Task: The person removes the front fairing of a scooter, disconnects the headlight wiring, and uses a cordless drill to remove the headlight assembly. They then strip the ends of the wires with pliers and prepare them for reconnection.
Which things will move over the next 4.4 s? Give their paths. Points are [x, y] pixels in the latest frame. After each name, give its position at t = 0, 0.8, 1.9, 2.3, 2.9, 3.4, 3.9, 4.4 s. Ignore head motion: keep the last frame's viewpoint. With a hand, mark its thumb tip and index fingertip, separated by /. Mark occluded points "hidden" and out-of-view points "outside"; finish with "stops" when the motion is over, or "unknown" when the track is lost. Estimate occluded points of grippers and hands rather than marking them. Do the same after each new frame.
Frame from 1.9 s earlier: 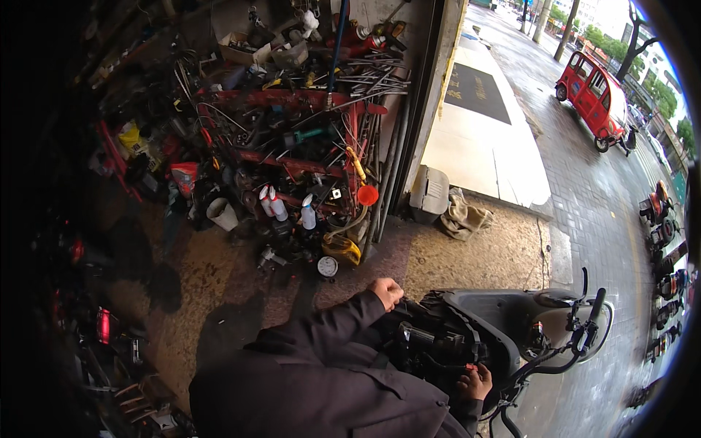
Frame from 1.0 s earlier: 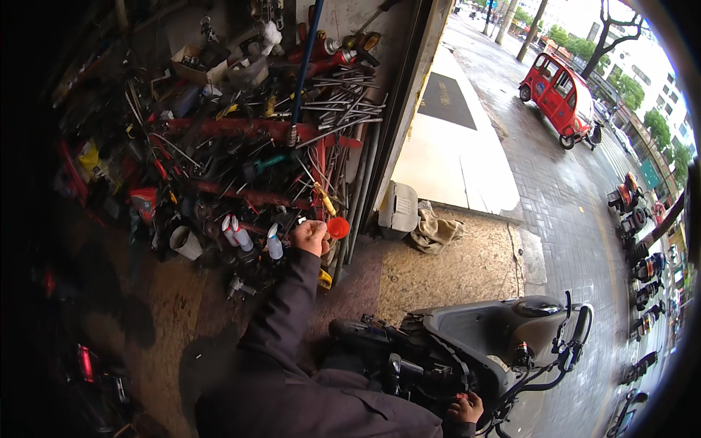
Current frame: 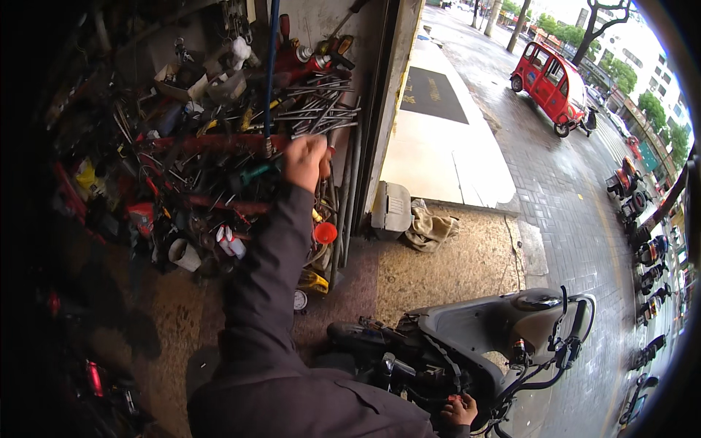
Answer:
black T-handle screwdriver: [341, 61] [341, 61] [339, 57] [348, 27] [336, 38] [362, 31] [467, 352] [479, 432]
left hand: [323, 139]/[325, 145] [336, 65]/[337, 53] [330, 56]/[331, 49] [340, 29]/[338, 23] [329, 41]/[329, 35] [352, 33]/[353, 25] [454, 340]/[468, 334] [436, 405]/[441, 386]
right hand: [457, 400]/[464, 393] [451, 406]/[457, 405] [451, 410]/[459, 407] [449, 410]/[457, 407] [447, 407]/[454, 405] [441, 408]/[451, 406] [489, 405]/[500, 396] [476, 428]/[479, 428]

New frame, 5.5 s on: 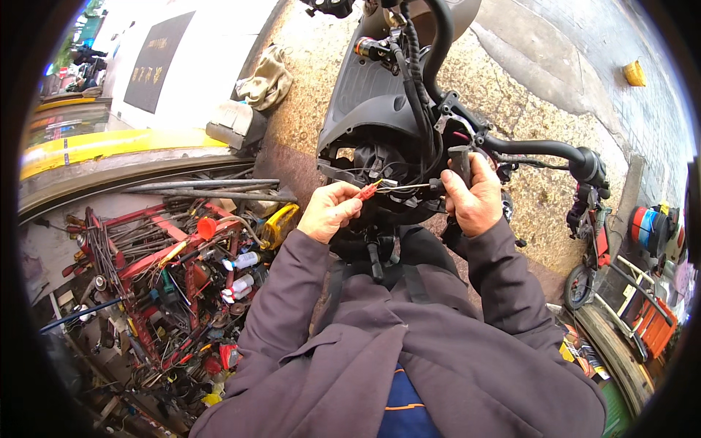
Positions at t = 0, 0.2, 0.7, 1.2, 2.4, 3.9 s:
black T-handle screwdriver: [449, 182] [444, 183] [438, 172] [429, 177] [407, 187] [402, 214]
red wire connector: [367, 192] [366, 192] [367, 191] [360, 199] [362, 205] [366, 211]
left hand: [361, 201]/[364, 195] [361, 202]/[363, 196] [362, 203]/[365, 199] [371, 208]/[359, 205] [370, 211]/[359, 209] [370, 218]/[359, 213]
right hand: [443, 174]/[449, 169] [440, 175]/[445, 168] [434, 161]/[442, 160] [427, 165]/[432, 166] [403, 190]/[410, 167] [401, 227]/[403, 210]

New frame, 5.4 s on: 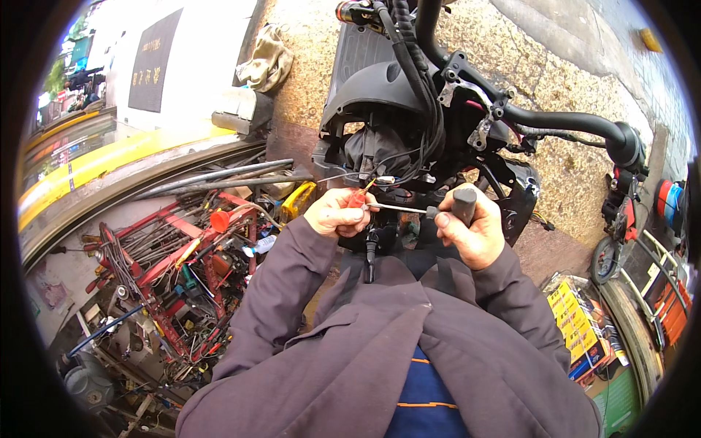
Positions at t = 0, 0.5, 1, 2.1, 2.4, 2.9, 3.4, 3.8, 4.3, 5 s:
black T-handle screwdriver: [445, 210] [439, 205] [441, 194] [439, 199] [434, 202] [431, 202] [447, 210] [376, 193] [395, 251] [362, 247]
left hand: [361, 214]/[374, 207] [366, 218]/[374, 208] [380, 206]/[372, 193] [374, 206]/[366, 192] [371, 210]/[366, 201] [365, 205]/[363, 194] [367, 202]/[360, 196] [364, 206]/[359, 193] [369, 209]/[367, 191] [356, 197]/[364, 192]
right hand: [437, 217]/[445, 210] [433, 207]/[438, 201] [435, 195]/[441, 191] [440, 192]/[444, 194] [435, 195]/[438, 197] [433, 194]/[436, 195] [443, 198]/[448, 198] [375, 203]/[366, 191] [388, 263]/[391, 254] [382, 205]/[367, 188]

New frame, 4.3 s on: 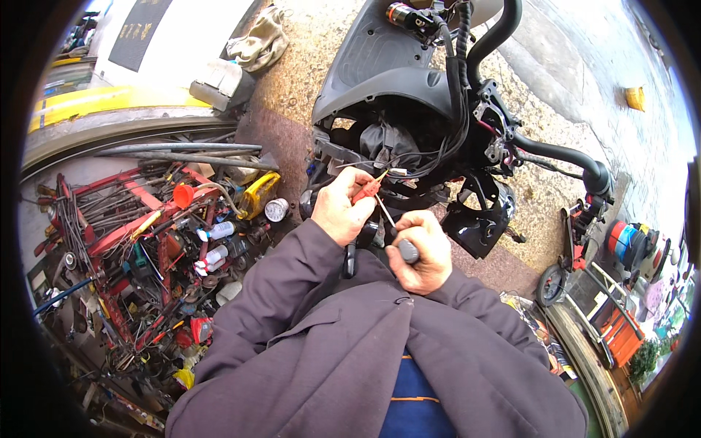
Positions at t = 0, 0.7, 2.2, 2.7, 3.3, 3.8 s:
black T-handle screwdriver: [402, 241] [358, 237] [361, 232] [363, 232] [366, 235] [369, 234]
left hand: [370, 200]/[369, 183] [361, 186]/[367, 183] [364, 184]/[367, 183] [366, 185]/[369, 182] [370, 183]/[372, 183] [372, 181]/[374, 182]
right hand: [392, 253]/[401, 244] [394, 196]/[384, 177] [387, 181]/[380, 174] [388, 182]/[381, 176] [387, 182]/[387, 177] [388, 180]/[388, 176]

